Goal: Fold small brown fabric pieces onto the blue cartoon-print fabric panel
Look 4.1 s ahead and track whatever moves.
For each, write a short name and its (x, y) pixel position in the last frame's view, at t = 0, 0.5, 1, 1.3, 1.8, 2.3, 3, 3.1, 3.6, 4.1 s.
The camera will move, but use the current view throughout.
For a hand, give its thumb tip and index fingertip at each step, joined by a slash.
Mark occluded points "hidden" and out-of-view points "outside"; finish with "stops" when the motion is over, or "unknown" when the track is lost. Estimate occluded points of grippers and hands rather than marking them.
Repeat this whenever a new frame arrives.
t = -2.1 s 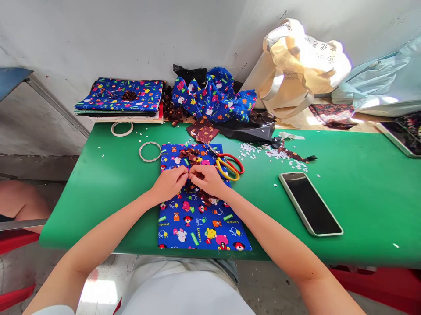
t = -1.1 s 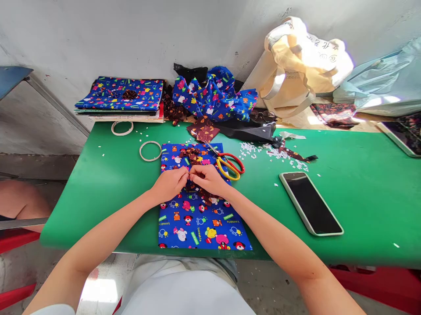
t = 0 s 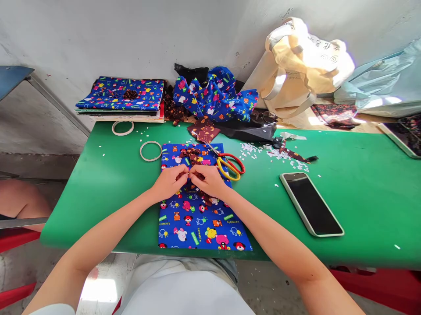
right hand: (191, 175)/(192, 180) (191, 176)/(193, 183) (189, 179)/(194, 187) (191, 177)/(193, 182) (190, 174)/(193, 178) (191, 174)/(193, 178) (191, 176)/(193, 180) (191, 176)/(192, 181) (191, 174)/(194, 179) (192, 167)/(192, 169)

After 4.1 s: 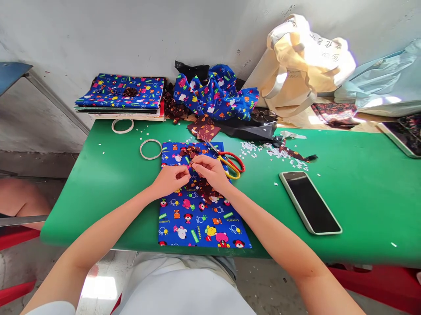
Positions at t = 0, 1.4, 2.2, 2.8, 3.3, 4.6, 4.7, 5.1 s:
left hand: (189, 178)/(186, 183) (190, 180)/(194, 170) (189, 171)/(188, 173) (186, 168)/(186, 171) (186, 168)/(185, 171) (186, 169)/(185, 172) stops
right hand: (192, 165)/(192, 167) (190, 164)/(189, 167) (190, 165)/(189, 168) (190, 168)/(187, 170) (190, 170)/(187, 172) (189, 171)/(187, 173) (189, 170)/(189, 176) (191, 170)/(193, 177)

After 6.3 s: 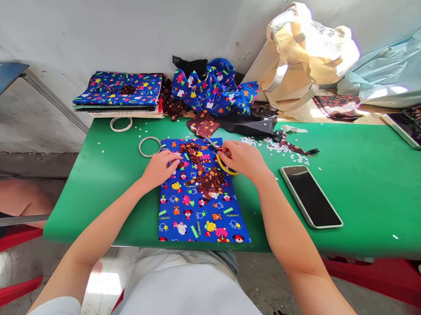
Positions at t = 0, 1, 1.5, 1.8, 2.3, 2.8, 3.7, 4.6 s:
red and yellow scissors: (222, 156) (220, 148) (214, 154) (212, 160) (217, 163) (213, 163) (219, 169) (216, 168)
thin white tape roll: (150, 146) (161, 140) (169, 140) (176, 149) (191, 160) (195, 165) (195, 170) (196, 179)
left hand: (178, 161)/(183, 160) (159, 145)/(159, 142) (170, 150)/(169, 136) (174, 150)/(172, 142) (188, 171)/(190, 150) (192, 179)/(195, 150) (190, 167)/(194, 168) (190, 173)/(196, 165)
right hand: (221, 153)/(224, 155) (224, 151)/(227, 148) (209, 154)/(222, 158) (203, 160)/(216, 158) (202, 159)/(216, 157) (198, 164)/(214, 159) (199, 170)/(217, 162) (198, 172)/(214, 163)

